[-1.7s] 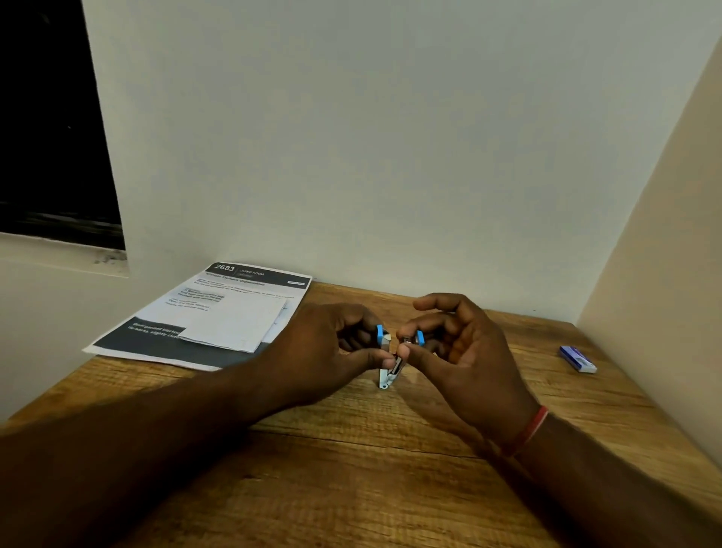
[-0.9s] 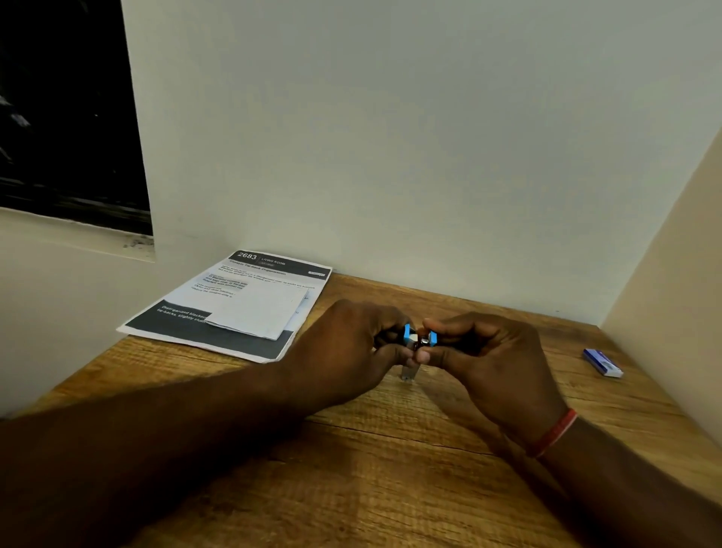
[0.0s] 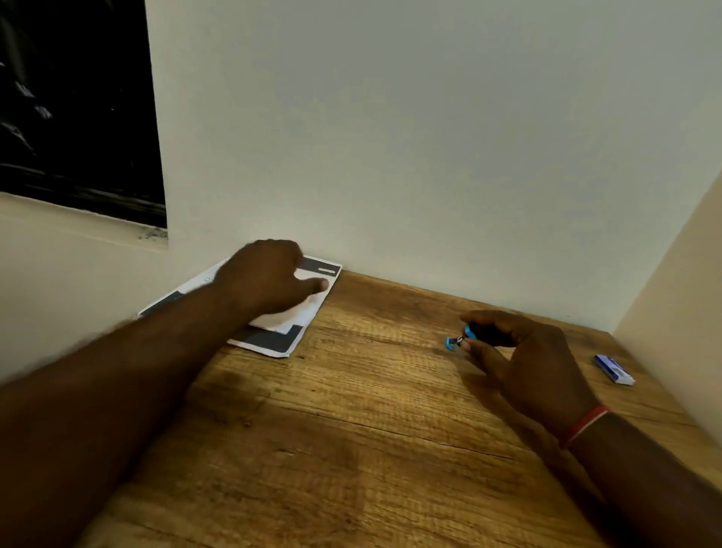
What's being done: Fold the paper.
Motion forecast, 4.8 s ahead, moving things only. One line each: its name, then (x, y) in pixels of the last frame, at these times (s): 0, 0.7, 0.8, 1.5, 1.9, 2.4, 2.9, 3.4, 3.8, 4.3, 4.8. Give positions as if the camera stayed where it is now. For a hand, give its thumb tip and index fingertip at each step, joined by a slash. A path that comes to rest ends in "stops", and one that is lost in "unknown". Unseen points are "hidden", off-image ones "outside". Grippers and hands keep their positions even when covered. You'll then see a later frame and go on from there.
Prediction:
small blue and metal stapler: (465, 340) (474, 357) stops
small white paper: (289, 310) (301, 302) (330, 283) (451, 305) (454, 295) (463, 279) (465, 279) (452, 293) (436, 290) (425, 301) (445, 350)
left hand: (331, 285)/(298, 267) (290, 271)/(271, 286) (308, 251)/(303, 266) (398, 280)/(394, 290) (390, 281)/(392, 295) (394, 285)/(400, 298) (400, 281)/(406, 294) (400, 292)/(394, 302) (411, 292)/(389, 268) (409, 308)/(415, 295) (425, 331)/(440, 327)
right hand: (467, 349)/(465, 315) (462, 333)/(475, 293) (472, 316)/(481, 294) (451, 324)/(445, 327) (466, 318)/(456, 319) (469, 313)/(460, 316) (465, 317)/(464, 329) (471, 311)/(470, 320) (448, 334)/(455, 336) (450, 324)/(452, 325) (467, 320)/(454, 305)

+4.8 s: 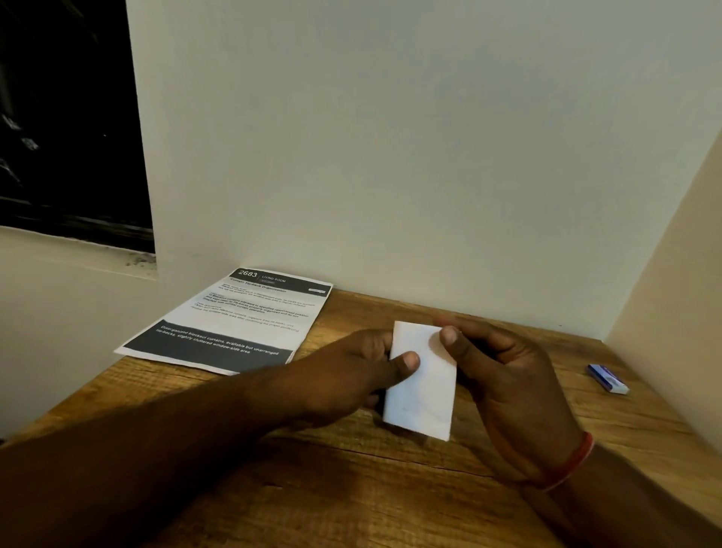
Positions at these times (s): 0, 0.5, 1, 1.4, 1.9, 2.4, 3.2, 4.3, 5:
small white paper: (423, 381) (408, 375) (403, 393) (400, 393) (399, 379) (412, 354) (424, 354) (440, 385) (433, 367)
left hand: (414, 351)/(430, 346) (414, 327)/(416, 333) (419, 342)/(426, 353) (417, 348)/(430, 351) (422, 337)/(421, 342) (420, 330)/(412, 327) (407, 322)/(405, 318) (424, 352)/(416, 361) (414, 349)/(409, 319)
right hand: (454, 339)/(442, 323) (449, 343)/(436, 329) (450, 365)/(427, 345) (452, 370)/(427, 348) (442, 354)/(430, 319) (452, 338)/(447, 334) (464, 333)/(464, 330) (450, 339)/(448, 339) (461, 328)/(454, 333)

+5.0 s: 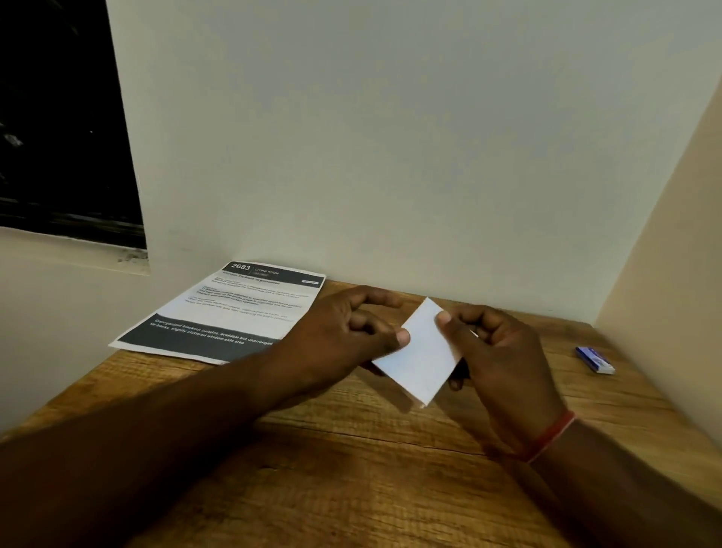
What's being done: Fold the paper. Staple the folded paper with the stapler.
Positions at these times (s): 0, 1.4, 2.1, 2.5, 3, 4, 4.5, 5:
small blue and metal stapler: hidden (446, 343) (422, 342) (432, 341) (434, 338) stops
small white paper: (423, 353) (362, 324) (380, 314) (385, 321) (385, 340) (385, 344) (387, 348) (382, 349)
left hand: (404, 335)/(399, 306) (361, 296)/(360, 296) (386, 313)/(366, 302) (395, 324)/(380, 310) (395, 327)/(391, 311) (397, 332)/(390, 312) (396, 338)/(390, 313) (417, 348)/(411, 329)
right hand: (449, 314)/(443, 319) (431, 351)/(425, 352) (410, 356)/(410, 326) (410, 353)/(416, 315) (412, 353)/(414, 315) (421, 347)/(426, 322) (424, 348)/(430, 325) (413, 353)/(420, 332)

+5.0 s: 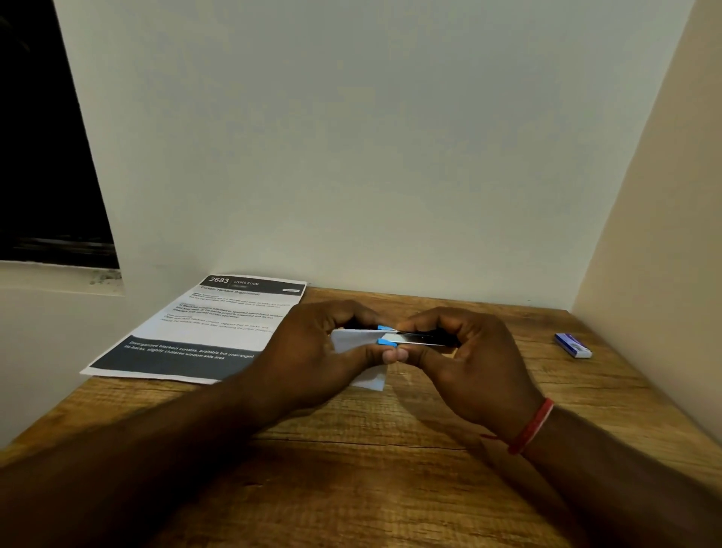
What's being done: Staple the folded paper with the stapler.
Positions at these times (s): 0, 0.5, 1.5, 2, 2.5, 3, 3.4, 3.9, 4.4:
small blue and metal stapler: (415, 338) (423, 325) (405, 339) (403, 343) (404, 344) (403, 343) (401, 333) (422, 360) hidden
small white paper: (361, 353) (365, 336) (367, 333) (365, 336) (364, 338) (365, 343) (358, 348) (356, 342) (375, 342)
left hand: (396, 349)/(389, 330) (374, 342)/(367, 312) (374, 320)/(370, 306) (374, 317)/(371, 308) (377, 313)/(370, 309) (393, 347)/(379, 327) (377, 342)/(365, 320) (362, 317)/(353, 295) (384, 328)/(343, 290)
right hand: (392, 353)/(399, 332) (410, 336)/(412, 316) (397, 352)/(398, 335) (395, 356)/(396, 340) (394, 355)/(396, 340) (391, 348)/(396, 343) (409, 343)/(403, 328) (413, 365)/(418, 353) (398, 338)/(393, 324)

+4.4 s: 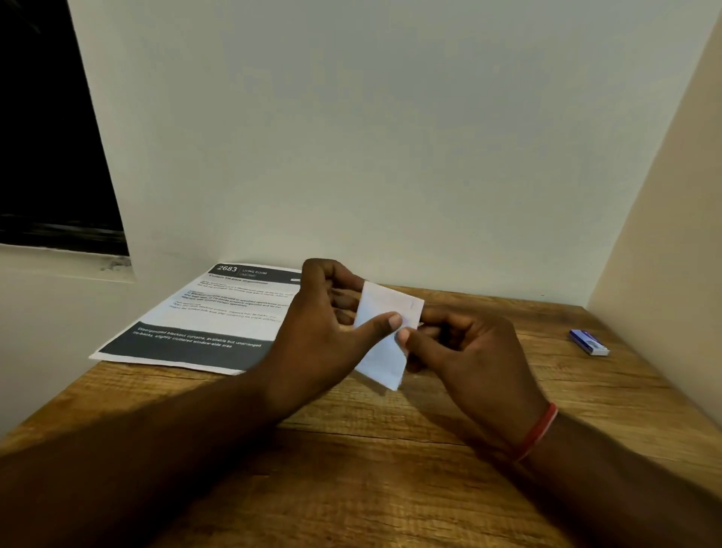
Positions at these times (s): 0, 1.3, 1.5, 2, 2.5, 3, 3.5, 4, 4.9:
small white paper: (386, 334) (399, 312) (402, 317) (404, 333) (408, 325) (401, 327) (403, 326) (390, 321) (394, 307)
left hand: (395, 320)/(354, 281) (395, 313)/(401, 321) (395, 315)/(403, 321) (399, 316)/(396, 324) (406, 321)/(416, 318) (396, 315)/(399, 319) (396, 311)/(387, 295) (387, 341)/(390, 309) (388, 333)/(382, 301)
right hand: (409, 331)/(405, 316) (406, 329)/(401, 307) (410, 324)/(398, 311) (414, 315)/(406, 323) (426, 308)/(417, 310) (408, 321)/(405, 330) (427, 314)/(414, 326) (437, 304)/(420, 321) (428, 322)/(432, 316)

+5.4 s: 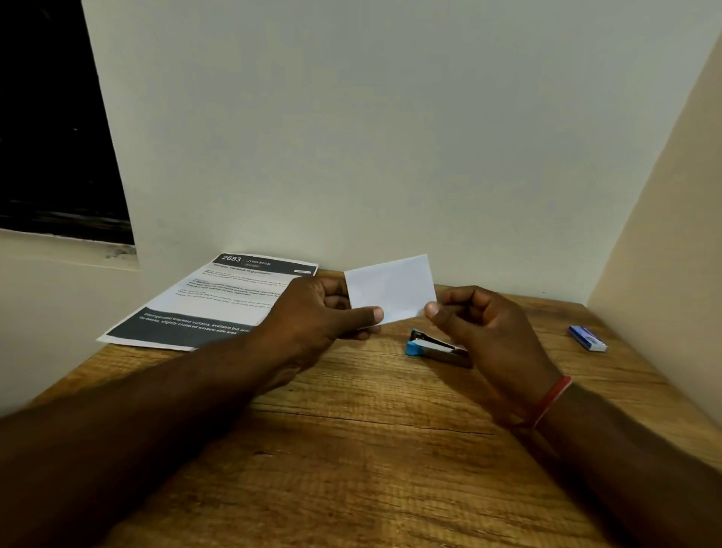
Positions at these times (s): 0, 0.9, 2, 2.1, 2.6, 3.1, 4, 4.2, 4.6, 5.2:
small blue and metal stapler: (438, 349) (395, 327) (403, 319) (403, 318) (399, 323) (397, 322) (380, 354) (406, 366) stops
small white paper: (390, 290) (396, 272) (416, 277) (415, 274) (407, 276) (407, 274) (391, 286) (397, 301) stops
left hand: (378, 315)/(372, 292) (377, 303)/(371, 281) (390, 305)/(382, 276) (390, 305)/(383, 276) (403, 311)/(396, 285) (398, 302)/(393, 285) (376, 302)/(364, 263) (391, 317)/(373, 284) (414, 349)/(378, 316) (409, 318)/(384, 314)
right hand: (431, 310)/(437, 304) (407, 332)/(402, 323) (415, 333)/(411, 310) (414, 333)/(411, 311) (410, 332)/(405, 319) (413, 332)/(407, 321) (394, 345)/(402, 329) (429, 303)/(415, 311) (420, 311)/(416, 328) (424, 314)/(408, 309)

